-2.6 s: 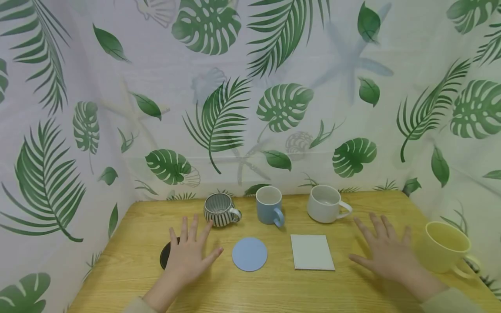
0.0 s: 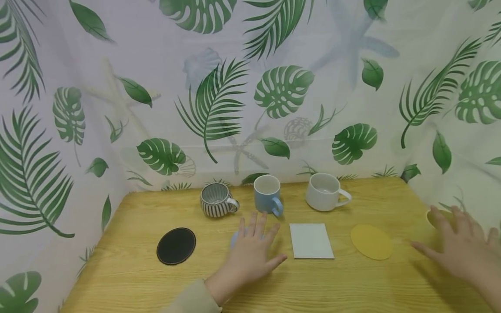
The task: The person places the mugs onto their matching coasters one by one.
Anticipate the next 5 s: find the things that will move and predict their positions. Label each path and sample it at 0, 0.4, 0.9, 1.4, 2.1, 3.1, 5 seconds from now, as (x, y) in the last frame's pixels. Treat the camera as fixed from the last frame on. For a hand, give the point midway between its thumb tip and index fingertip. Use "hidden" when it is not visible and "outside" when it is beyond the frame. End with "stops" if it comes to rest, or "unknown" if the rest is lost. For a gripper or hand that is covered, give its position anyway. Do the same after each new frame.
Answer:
right hand: (415, 214) (425, 216) (444, 221) (452, 229) (451, 237) (457, 237) unknown

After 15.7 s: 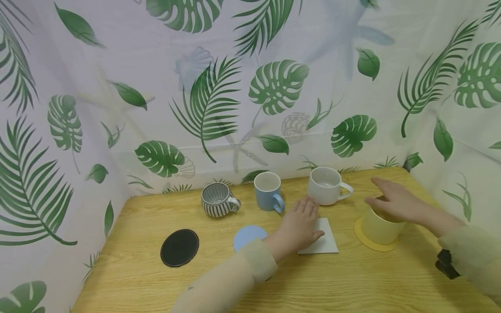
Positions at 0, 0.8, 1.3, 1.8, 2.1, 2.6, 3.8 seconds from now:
left hand: (322, 213) (312, 219) (309, 223) unknown
right hand: (366, 185) (356, 186) (354, 187) (351, 188) (348, 189) (344, 193) (342, 189)

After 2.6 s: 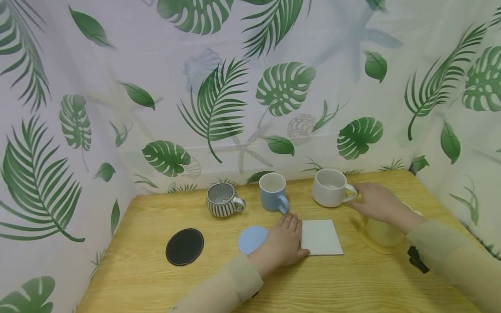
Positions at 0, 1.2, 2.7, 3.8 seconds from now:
right hand: (349, 195) (347, 191) (342, 188) (335, 177)

